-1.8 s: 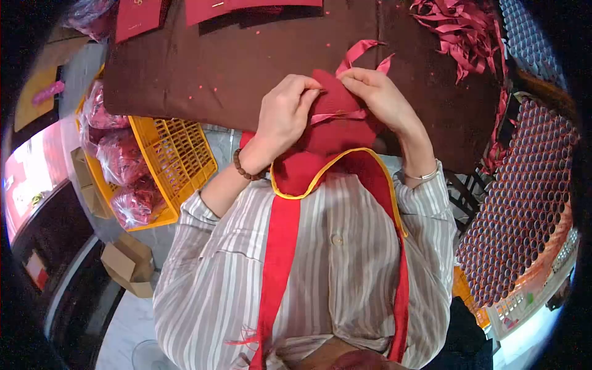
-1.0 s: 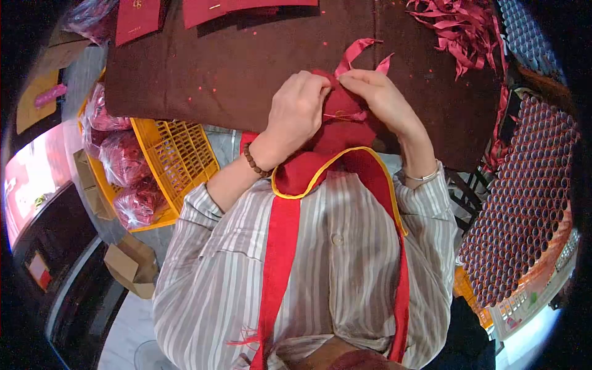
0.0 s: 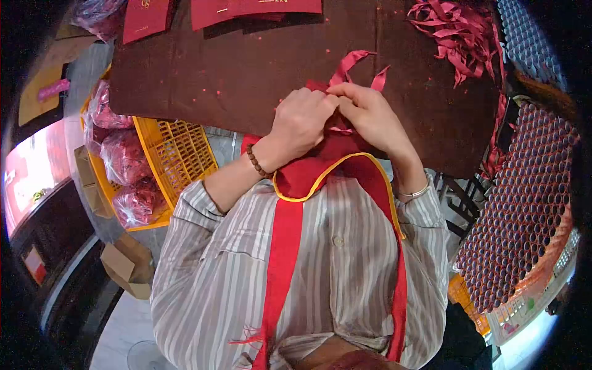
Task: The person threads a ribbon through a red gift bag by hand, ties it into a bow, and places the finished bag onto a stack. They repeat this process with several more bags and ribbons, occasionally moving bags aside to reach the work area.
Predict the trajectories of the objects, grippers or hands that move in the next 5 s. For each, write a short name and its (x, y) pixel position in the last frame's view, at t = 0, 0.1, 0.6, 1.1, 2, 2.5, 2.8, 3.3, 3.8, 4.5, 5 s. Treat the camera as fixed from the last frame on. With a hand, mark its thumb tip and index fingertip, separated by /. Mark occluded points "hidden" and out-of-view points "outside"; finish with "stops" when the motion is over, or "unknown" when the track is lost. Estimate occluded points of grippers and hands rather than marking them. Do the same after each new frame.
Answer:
red paper gift bag: (339, 137) (337, 137) (317, 132) (304, 139) (300, 137) (303, 136) (311, 134) (333, 126) (334, 130) (342, 133) (345, 135)
red satin ribbon: (339, 129) (338, 128) (301, 123) (295, 140) (301, 131) (311, 87) (295, 71) (298, 75) (298, 67) (308, 75) (313, 86)
left hand: (323, 112)/(335, 103) (321, 111)/(334, 101) (316, 91)/(309, 90) (315, 111)/(307, 110) (318, 104)/(311, 104) (297, 45)/(295, 46) (249, 37)/(256, 35) (302, 93)/(294, 79) (303, 111)/(302, 77) (321, 122)/(302, 57) (321, 124)/(312, 55)
right hand: (339, 100)/(330, 93) (338, 100)/(331, 93) (328, 110)/(329, 100) (317, 126)/(316, 115) (327, 117)/(322, 103) (331, 117)/(329, 108) (335, 109)/(330, 100) (378, 96)/(379, 94) (353, 91)/(361, 95) (380, 83)/(380, 87) (398, 91)/(395, 92)

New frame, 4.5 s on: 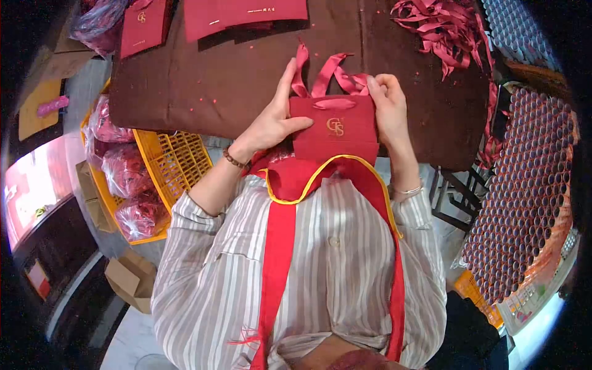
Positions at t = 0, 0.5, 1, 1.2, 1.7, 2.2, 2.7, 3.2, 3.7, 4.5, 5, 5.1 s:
red paper gift bag: (334, 129) (336, 131) (329, 133) (318, 123) (322, 56) (127, 9) (143, 23) (136, 27) stops
red satin ribbon: (299, 79) (305, 88) (296, 91) (286, 78) outside hidden hidden hidden hidden hidden hidden hidden
red paper gift bag: (264, 10) (264, 10) (264, 10) (264, 10) (264, 10) (264, 10) (264, 10) outside outside (338, 83) (346, 86) (344, 84)
left hand: (314, 122)/(292, 61) (314, 124)/(300, 59) (306, 123)/(286, 59) (297, 104)/(267, 51) (287, 111)/(320, 121) (107, 36)/(100, 32) (131, 43)/(111, 55) (213, 10)/(203, 9) (276, 17)/outside (371, 21)/(375, 12) (398, 11)/(393, 9) (366, 0)/outside
right hand: (369, 81)/(369, 85) (387, 87)/(384, 89) (385, 99)/(373, 87) (392, 95)/(390, 86) (362, 56)/(352, 37) (311, 75)/(299, 70) (317, 79)/(307, 75) (312, 62)/(310, 50) (340, 30)/(346, 12) (341, 71)/(359, 48) (342, 74)/(360, 54) (342, 75)/(359, 55)

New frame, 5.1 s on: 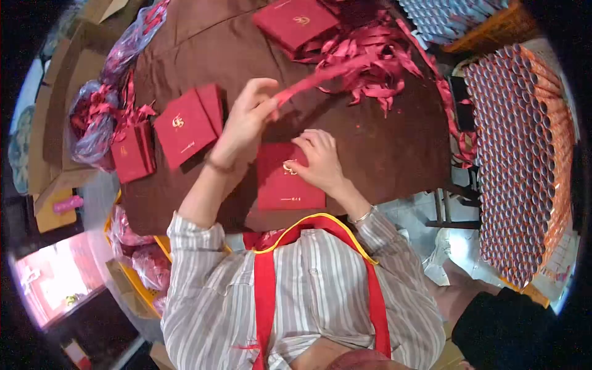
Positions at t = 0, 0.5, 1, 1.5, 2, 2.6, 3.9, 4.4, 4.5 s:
red paper gift bag: (290, 176) (295, 181) (292, 201) (294, 206) (299, 206) (300, 208) (288, 212) (287, 217) (285, 218)
red satin ribbon: (319, 79) (185, 170) (200, 190) (200, 202) (200, 205) (206, 209) (205, 203) (251, 221) (250, 222)
left hand: (275, 99)/(277, 84) (123, 206)/(121, 191) (255, 176)/(255, 178) (257, 184)/(257, 186) (256, 186)/(260, 187) (273, 190)/(267, 190) (261, 180)/(261, 180) (267, 191)/(267, 189) (267, 194)/(270, 193)
right hand: (290, 165)/(297, 142) (300, 154)/(302, 147) (297, 168)/(300, 167) (280, 185)/(281, 181) (283, 178)/(281, 183) (282, 179)/(279, 185) (278, 190)/(274, 183) (280, 203)/(277, 192) (278, 205)/(275, 195)

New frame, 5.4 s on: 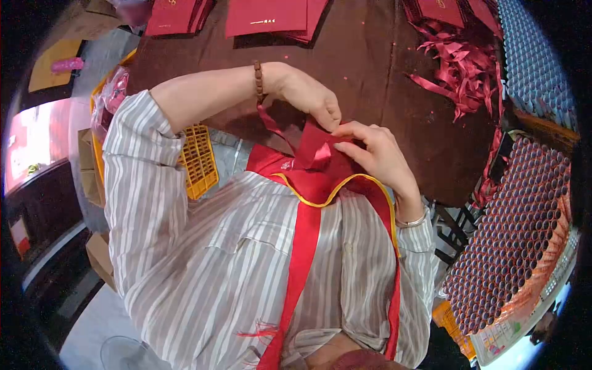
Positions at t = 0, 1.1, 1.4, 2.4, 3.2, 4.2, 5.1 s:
red paper gift bag: (331, 157) (339, 144) (334, 136) (365, 142) (365, 142) (342, 147) (344, 150)
red satin ribbon: (287, 141) (302, 124) (318, 113) (328, 140) (336, 123) (299, 122) (298, 116)
left hand: (328, 136)/(319, 135) (324, 60)/(323, 54) (305, 122)/(304, 110) (309, 129)/(320, 121) (354, 173)/(375, 155) (336, 141)/(337, 135) (346, 140)/(346, 134)
right hand: (341, 146)/(338, 135) (353, 125)/(351, 115) (354, 116)/(349, 105) (344, 179)/(345, 171) (361, 166)/(358, 164) (370, 143)/(373, 132) (376, 130)/(361, 134)

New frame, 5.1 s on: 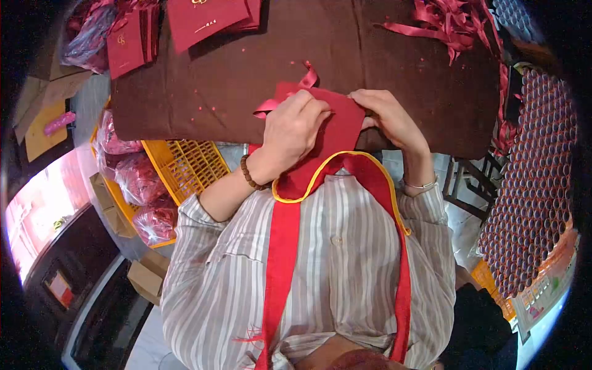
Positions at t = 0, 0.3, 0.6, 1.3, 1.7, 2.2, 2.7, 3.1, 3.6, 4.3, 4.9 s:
red paper gift bag: (328, 128) (333, 128) (334, 129) (324, 119) (332, 140) (309, 136) (310, 139) (310, 139) (307, 132) (308, 125) (306, 118)
red satin ribbon: (266, 107) (271, 110) (270, 111) (283, 108) (336, 124) (294, 141) (301, 143) (305, 138) (334, 104) (313, 107) (324, 90)
left hand: (326, 116)/(323, 110) (335, 109)/(328, 107) (335, 109)/(328, 108) (342, 125)/(341, 122) (340, 103)/(343, 95) (331, 114)/(322, 118) (331, 109)/(329, 111) (340, 104)/(333, 104) (367, 18)/(363, 26) (307, 69)/(304, 70) (275, 39)/(269, 44)
right hand: (358, 95)/(344, 104) (356, 98)/(342, 105) (353, 101)/(343, 108) (354, 124)/(357, 117) (349, 124)/(352, 112) (338, 124)/(346, 111) (341, 123)/(347, 111) (345, 123)/(347, 113) (340, 121)/(341, 112) (343, 127)/(344, 113) (338, 121)/(343, 104)

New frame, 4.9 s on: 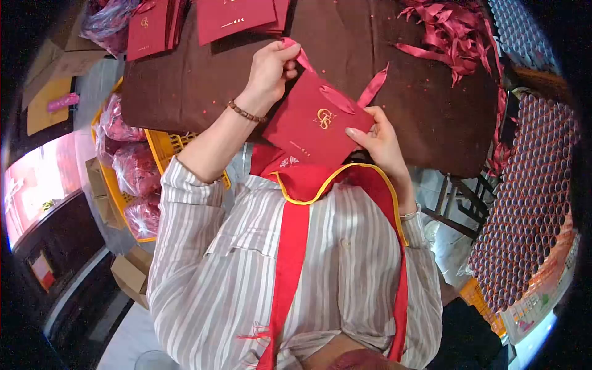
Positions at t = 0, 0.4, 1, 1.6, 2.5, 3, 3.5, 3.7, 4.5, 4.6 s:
red paper gift bag: (317, 123) (317, 120) (359, 91) (335, 97) (335, 97) (335, 97) (335, 97) (330, 100) (322, 124) (322, 124)
red satin ribbon: (336, 99) (332, 95) (435, 92) (387, 65) (387, 65) (387, 65) (387, 65) (393, 63) (314, 63) (314, 63)
red satin ribbon: hidden hidden hidden hidden (365, 113) (310, 119) (279, 138) (284, 147) (281, 159) (280, 159)
left hand: (298, 45)/(293, 49) (288, 42)/(289, 44) (318, 78)/(318, 56) (290, 90)/(288, 74) (296, 126)/(299, 122) (302, 93)/(321, 88) (232, 64)/(244, 54) (277, 76)/(280, 76) (281, 94)/(285, 89) (282, 96)/(284, 91)
right hand: (348, 129)/(354, 114) (349, 128)/(360, 108) (394, 95)/(401, 76) (446, 65)/(448, 49) (376, 114)/(373, 109) (314, 129)/(309, 142) (334, 131)/(334, 118) (335, 74)/(340, 57) (326, 91)/(321, 94) (326, 92)/(320, 96)

